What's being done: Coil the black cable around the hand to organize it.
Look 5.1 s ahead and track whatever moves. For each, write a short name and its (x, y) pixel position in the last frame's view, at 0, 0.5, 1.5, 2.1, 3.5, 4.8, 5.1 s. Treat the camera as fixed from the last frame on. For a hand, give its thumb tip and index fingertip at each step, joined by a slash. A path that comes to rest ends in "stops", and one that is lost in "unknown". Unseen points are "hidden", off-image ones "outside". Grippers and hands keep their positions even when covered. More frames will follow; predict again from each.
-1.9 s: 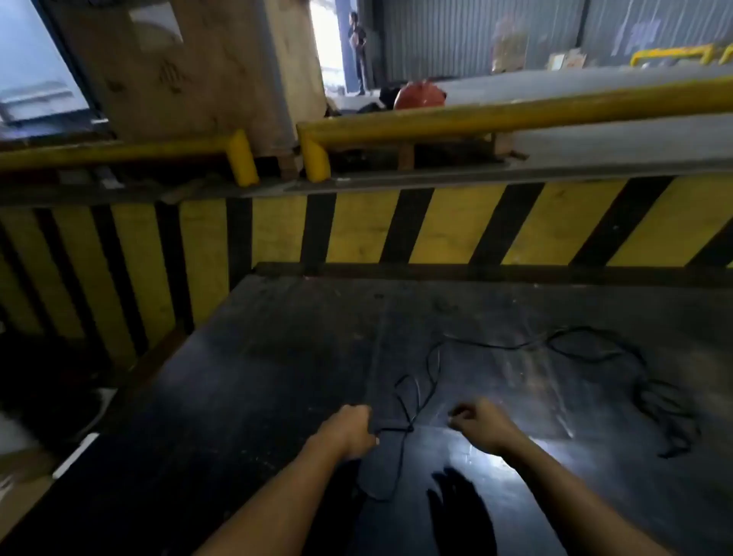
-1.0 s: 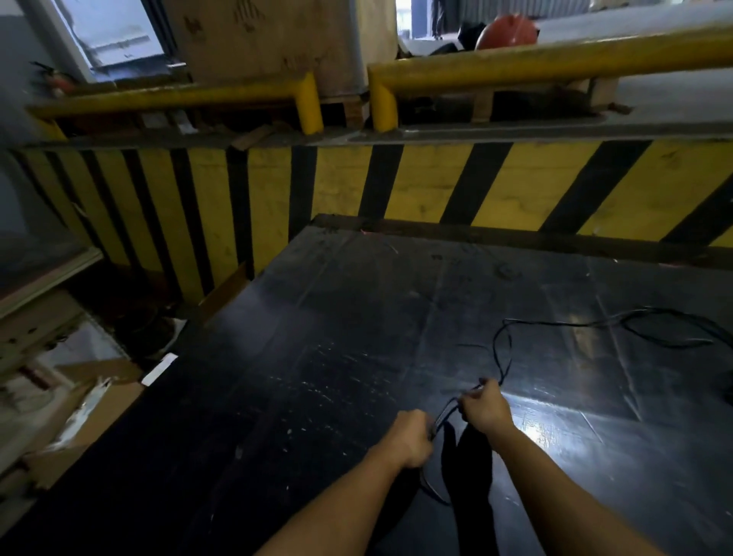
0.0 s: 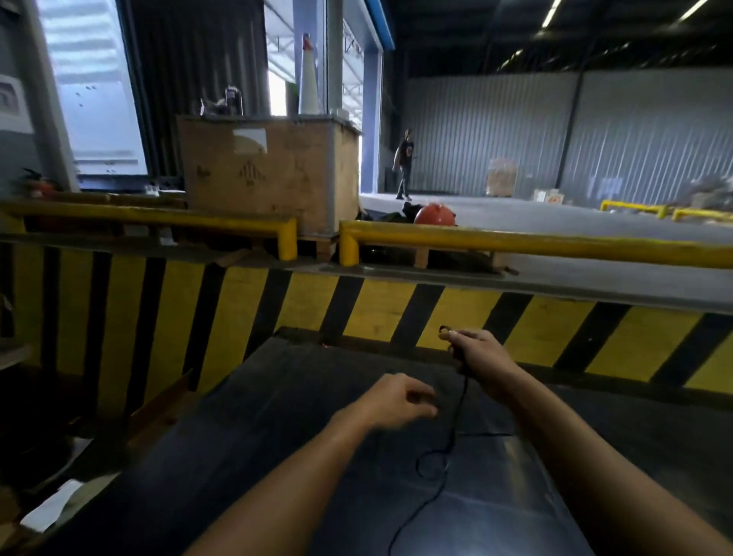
black cable: (449, 441) (495, 390) (559, 392) (542, 417) (457, 355) (501, 332) (473, 347)
left hand: (433, 407)/(434, 388) (419, 295)/(424, 328) (476, 352)/(506, 372) (420, 348)/(429, 353) (479, 269)/(499, 259) (461, 340)/(444, 354) (495, 294)/(542, 309)
right hand: (447, 332)/(435, 340) (468, 278)/(458, 298) (501, 306)/(496, 315) (484, 354)/(487, 361) (446, 411)/(461, 442) (523, 296)/(534, 307) (529, 301)/(533, 314)

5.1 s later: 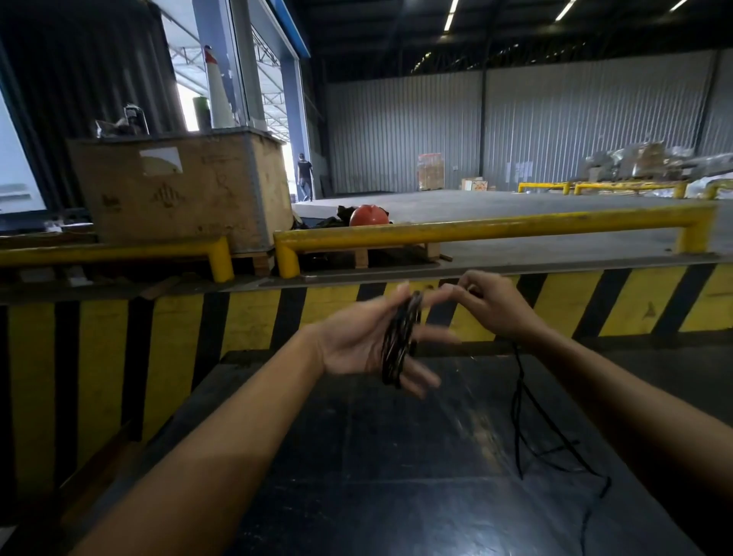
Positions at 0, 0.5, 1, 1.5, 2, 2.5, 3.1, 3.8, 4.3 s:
black cable: (401, 338) (372, 337) (349, 416) (382, 257) (378, 403) (410, 304) (365, 380) (387, 286) (409, 394)
left hand: (408, 286)/(451, 292) (348, 256)/(356, 287) (382, 384)/(395, 416) (362, 220)/(392, 211) (412, 359)/(420, 389) (397, 262)/(425, 258) (405, 342)/(401, 373) (372, 244)/(400, 243) (429, 339)/(470, 374)
right hand: (446, 286)/(452, 297) (428, 369)/(445, 382) (478, 293)/(485, 311) (422, 402)/(440, 415) (444, 299)/(457, 315) (395, 370)/(410, 389) (465, 288)/(467, 299) (416, 356)/(430, 373) (487, 295)/(507, 307)

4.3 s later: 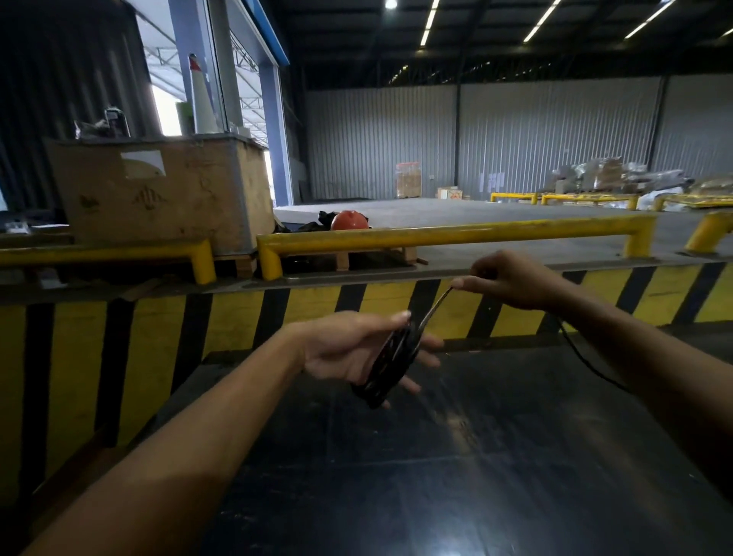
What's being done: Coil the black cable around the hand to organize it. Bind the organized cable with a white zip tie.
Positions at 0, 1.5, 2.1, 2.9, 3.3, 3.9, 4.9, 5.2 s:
black cable: (389, 363) (464, 400) (455, 489) outside outside (452, 506) (469, 481) (460, 467)
white and black tie strip: hidden hidden outside outside outside (496, 460) (503, 413) (501, 405)
left hand: (406, 315)/(438, 343) (436, 343)/(453, 383) (428, 420)/(432, 462) outside outside (474, 456)/(474, 475) (472, 427)/(476, 448) (457, 414)/(464, 418)
right hand: (452, 283)/(468, 293) (464, 385)/(456, 364) (467, 478)/(453, 460) outside outside (480, 449)/(480, 454) (498, 410)/(497, 417) (500, 398)/(494, 400)

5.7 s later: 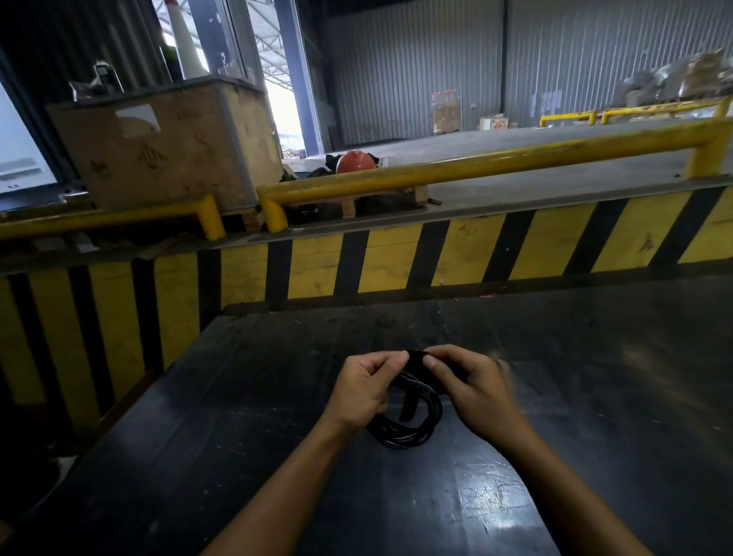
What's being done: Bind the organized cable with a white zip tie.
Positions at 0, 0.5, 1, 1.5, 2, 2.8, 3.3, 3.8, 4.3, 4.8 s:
black cable: (404, 413) (409, 396) (410, 394) (410, 380) (407, 372) (427, 416) (437, 441) (388, 503) (392, 520) (412, 456)
white and black tie strip: (415, 373) (411, 356) (411, 362) (409, 352) (410, 338) (431, 378) (455, 413) (401, 496) (407, 511) (422, 481)
white and black tie strip: outside outside outside outside outside outside outside outside (448, 531) (434, 437)
left hand: (402, 354)/(416, 362) (403, 338)/(417, 355) (407, 336)/(416, 346) (409, 336)/(412, 344) (407, 324)/(413, 337) (418, 361)/(434, 381) (437, 442)/(434, 431) (395, 481)/(384, 460) (413, 489)/(417, 487) (433, 412)/(441, 428)
right hand: (424, 358)/(414, 359) (419, 371)/(419, 366) (408, 387)/(400, 346) (416, 372)/(387, 342) (415, 352)/(410, 346) (431, 381)/(445, 351) (456, 415)/(455, 414) outside (452, 520)/(454, 521) (431, 435)/(442, 433)

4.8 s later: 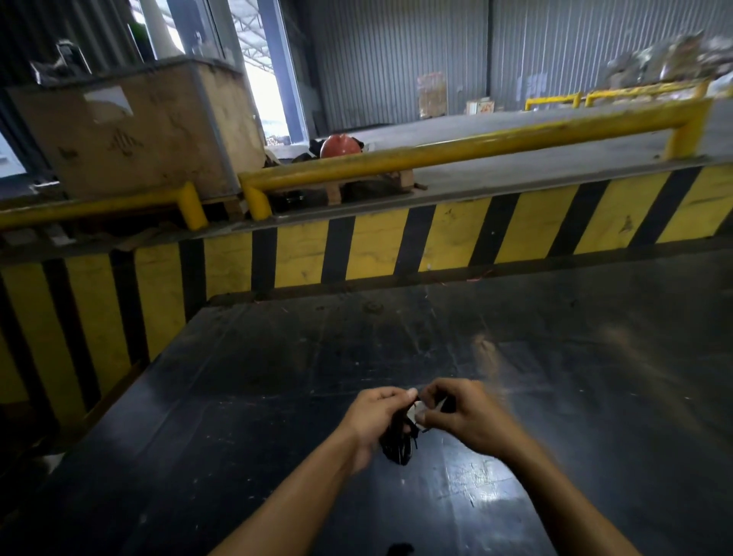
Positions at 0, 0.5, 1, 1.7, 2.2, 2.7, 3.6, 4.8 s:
black cable: (399, 436) (407, 428) (399, 411) (425, 379) (425, 381) (427, 387) (425, 425) (424, 422)
white and black tie strip: (408, 459) (423, 428) (426, 421) (452, 404) (448, 405) (448, 414) (430, 465) (405, 433)
white and black tie strip: (418, 415) (416, 395) (456, 349) (458, 347) (452, 345) (428, 367) (439, 381) (450, 413)
left hand: (418, 393)/(426, 407) (419, 378)/(425, 386) (409, 348)/(417, 366) (411, 366)/(420, 367) (416, 359)/(424, 361) (418, 356)/(427, 364) (426, 387)/(444, 386) (417, 418)/(414, 423)
right hand: (417, 414)/(427, 412) (422, 390)/(418, 388) (462, 345)/(460, 347) (446, 358)/(444, 349) (448, 348)/(433, 349) (436, 372)/(427, 359) (438, 376)/(441, 362) (452, 409)/(457, 411)

